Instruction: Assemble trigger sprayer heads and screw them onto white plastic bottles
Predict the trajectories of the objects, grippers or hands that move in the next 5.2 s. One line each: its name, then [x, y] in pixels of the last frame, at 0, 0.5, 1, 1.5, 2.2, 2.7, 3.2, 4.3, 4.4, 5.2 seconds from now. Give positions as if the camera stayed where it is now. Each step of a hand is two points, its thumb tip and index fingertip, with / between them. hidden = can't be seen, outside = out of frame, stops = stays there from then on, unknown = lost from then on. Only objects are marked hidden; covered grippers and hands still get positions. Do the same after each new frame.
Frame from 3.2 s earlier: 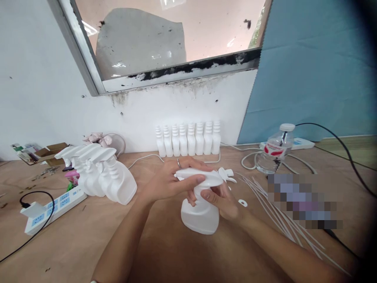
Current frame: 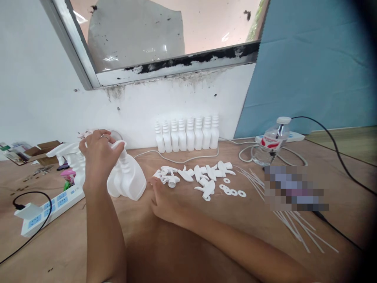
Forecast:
white spray bottle with trigger head: [130, 175] [132, 176] [139, 174] stops
white trigger sprayer head: [159, 175] [159, 175] [161, 178] [162, 180] [197, 202] [200, 209] [200, 209] [198, 211] [197, 210] [201, 207]
white ring washer: hidden hidden hidden [208, 200] [210, 198] [202, 206] hidden hidden hidden hidden
left hand: [123, 142]/[117, 147] [126, 141]/[120, 136] [171, 168]/[174, 158] [159, 186]/[164, 175] [196, 209]/[198, 198] [201, 217]/[203, 203] [199, 218]/[199, 207] [195, 218]/[200, 205] stops
right hand: [153, 202]/[147, 184] [215, 209]/[206, 213] [218, 200]/[202, 199] [214, 200]/[205, 201] [217, 203]/[210, 201] [211, 210]/[201, 208] [206, 214]/[200, 207] [206, 214]/[198, 204] [205, 214]/[197, 204] [230, 182]/[224, 178]

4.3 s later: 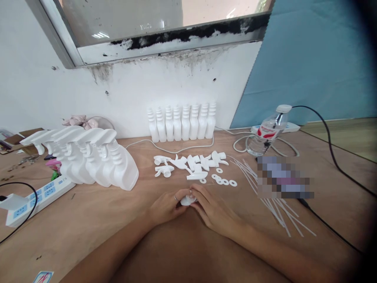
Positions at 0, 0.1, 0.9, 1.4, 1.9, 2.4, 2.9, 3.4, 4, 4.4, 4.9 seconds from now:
thin white dip tube: hidden hidden hidden [255, 178] [252, 149] [228, 166] [228, 166] [235, 166] [232, 172] [224, 174] [211, 170]
left hand: [186, 207]/[191, 194] [185, 207]/[191, 194] [186, 206]/[191, 196] [183, 208]/[190, 202] [185, 206]/[190, 190] [188, 209]/[197, 194] stops
right hand: [196, 204]/[189, 194] [196, 203]/[188, 194] [222, 172]/[216, 168] [251, 170]/[250, 170] [253, 157]/[252, 156] [224, 170]/[221, 169] [223, 172]/[220, 173] [208, 185]/[203, 186] [200, 194]/[197, 198] [195, 195]/[195, 201] [195, 195]/[194, 201]

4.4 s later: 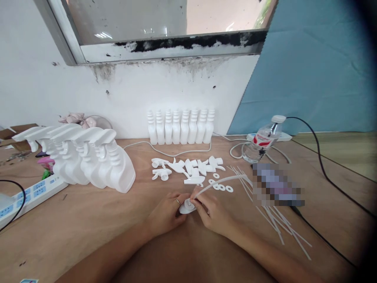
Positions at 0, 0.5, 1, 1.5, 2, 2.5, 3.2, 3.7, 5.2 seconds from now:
white plastic bottle: [152, 129] [152, 129] [152, 129] [152, 127] [162, 133] [171, 181] [180, 186] [206, 201] [195, 205]
white trigger sprayer head: [188, 206] [188, 207] [207, 185] [217, 173] [254, 162] [354, 102] [269, 119] [205, 153] [197, 159]
thin white dip tube: [221, 180] [209, 176] [239, 141] [227, 143] [242, 134] [249, 145] [230, 147] hidden hidden
left hand: [183, 214]/[192, 201] [186, 214]/[194, 199] [182, 163]/[181, 158] [153, 133]/[149, 132] [153, 140]/[149, 132] [153, 181]/[153, 173] [159, 187]/[159, 179] [188, 212]/[182, 197] [188, 158]/[189, 155]
right hand: [192, 200]/[192, 206] [192, 200]/[191, 206] [209, 185]/[209, 178] [223, 173]/[225, 167] [246, 160]/[250, 155] [330, 107]/[349, 100] [260, 128]/[263, 117] [206, 162]/[200, 153] [196, 171]/[187, 171]

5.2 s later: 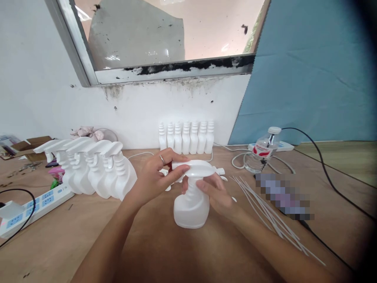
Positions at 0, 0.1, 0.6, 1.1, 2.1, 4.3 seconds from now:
white plastic bottle: [191, 208] [192, 208] [194, 210] [203, 214] [167, 203] [138, 181]
white trigger sprayer head: [196, 168] [196, 169] [197, 171] [210, 175] [156, 157] [125, 148]
white trigger sprayer head: [166, 184] [166, 184] [166, 184] [166, 184] hidden [174, 198]
left hand: [187, 168]/[188, 165] [186, 168]/[188, 165] [189, 168]/[190, 165] [168, 209]/[171, 196] [157, 158]/[152, 159] [169, 201]/[170, 197]
right hand: [195, 180]/[187, 180] [189, 181]/[187, 179] [191, 182]/[190, 184] [194, 191]/[194, 192] [188, 191]/[179, 175] [202, 196]/[197, 196]

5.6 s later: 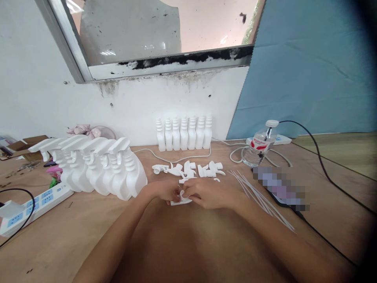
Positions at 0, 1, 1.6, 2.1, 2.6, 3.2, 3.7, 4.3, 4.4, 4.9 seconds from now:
white trigger sprayer head: [180, 199] [181, 199] [183, 200] [186, 197] [196, 194] [197, 194] [192, 188] stops
thin white dip tube: hidden hidden hidden hidden hidden [247, 192] [227, 142] [214, 162] [216, 155] [205, 158]
left hand: [178, 202]/[180, 201] [186, 197]/[185, 196] [186, 198]/[184, 197] [188, 195]/[186, 197] [194, 190]/[196, 194] [203, 199]/[197, 191] [196, 192]/[191, 188] stops

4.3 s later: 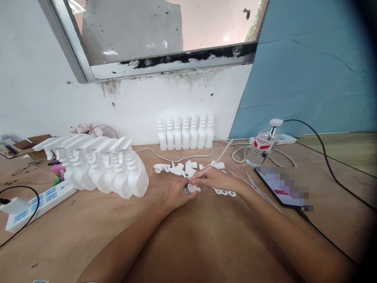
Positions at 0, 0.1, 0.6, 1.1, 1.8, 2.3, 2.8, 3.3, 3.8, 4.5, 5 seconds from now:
white trigger sprayer head: [193, 188] [193, 188] [193, 188] [194, 190] [193, 188] [191, 187] [190, 187] [191, 188] [191, 187] [192, 187] [208, 216]
thin white dip tube: [216, 162] [218, 154] [207, 157] [196, 159] [217, 167] [230, 169] [226, 178] [211, 163] [211, 161] [207, 159] [219, 165]
left hand: [197, 192]/[191, 187] [197, 192]/[192, 187] [197, 192]/[191, 187] [196, 192]/[190, 189] [196, 191]/[191, 188] [196, 191]/[191, 188] [195, 191]/[190, 188] [195, 192]/[191, 189] [195, 192]/[191, 189] [197, 192]/[193, 189] [209, 196]/[210, 183]
right hand: [192, 182]/[190, 186] [191, 182]/[190, 187] [190, 179]/[189, 185] [189, 184]/[189, 189] [192, 183]/[190, 187] [193, 182]/[191, 184] [192, 184]/[190, 189] [191, 184]/[192, 189] [190, 185]/[193, 190] [194, 184]/[192, 183] [211, 199]/[201, 188]

